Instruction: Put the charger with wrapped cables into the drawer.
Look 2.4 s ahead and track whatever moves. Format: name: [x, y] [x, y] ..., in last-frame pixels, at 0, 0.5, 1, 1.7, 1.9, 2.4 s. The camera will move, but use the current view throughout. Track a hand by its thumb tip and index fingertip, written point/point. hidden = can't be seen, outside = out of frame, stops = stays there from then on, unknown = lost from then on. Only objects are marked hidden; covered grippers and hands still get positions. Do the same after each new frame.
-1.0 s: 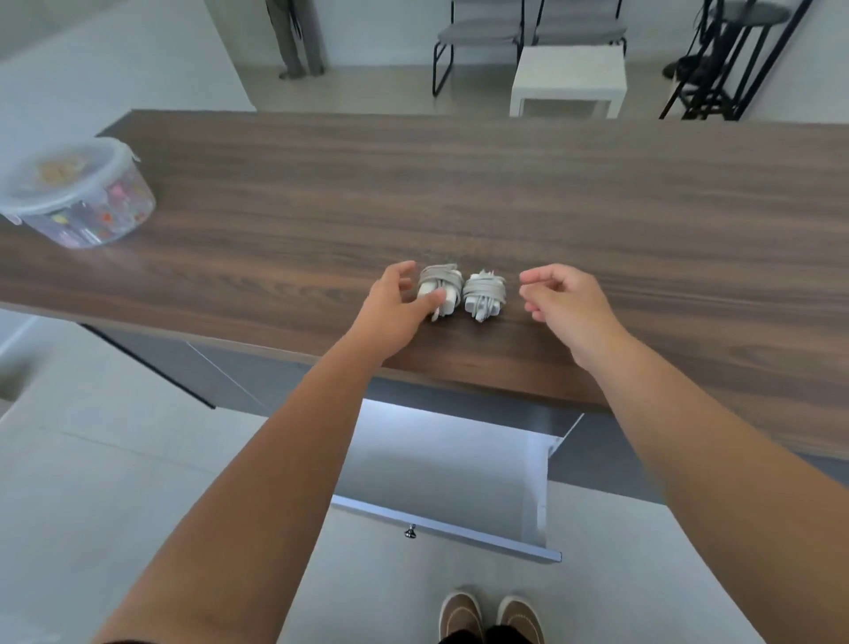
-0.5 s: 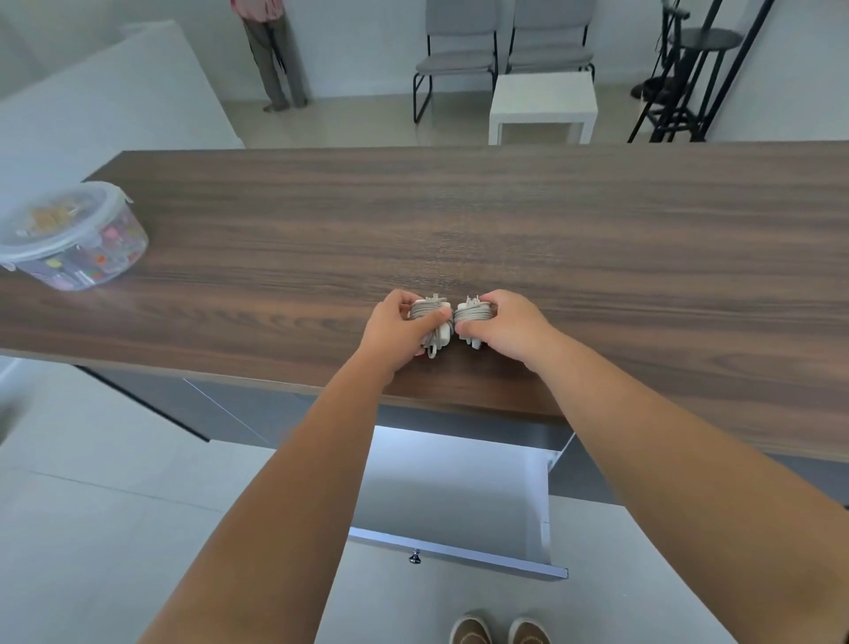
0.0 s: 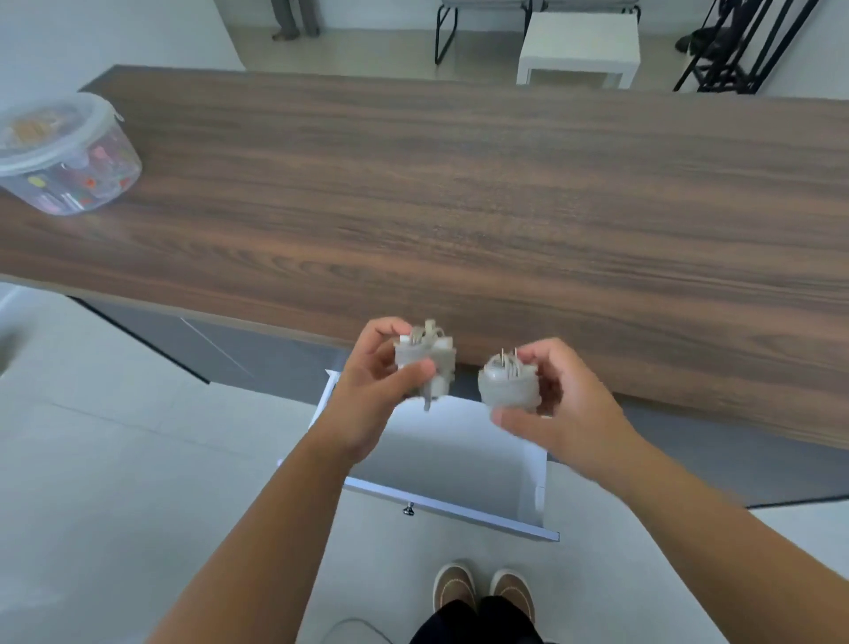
white charger with wrapped cable: [426, 361] [442, 466] [469, 479] [464, 483] stops
white charger with wrapped cable: [508, 384] [508, 469] [497, 487] stops
left hand: [433, 368]/[413, 339] [462, 476]/[439, 452] [477, 488]/[470, 471] [459, 479]/[457, 466] [427, 483]/[433, 479] [414, 475]/[412, 489]
right hand: [491, 422]/[508, 369] [497, 480]/[510, 464] [490, 492]/[498, 481] [506, 500]/[508, 483] [534, 506]/[524, 506] [520, 523]/[519, 518]

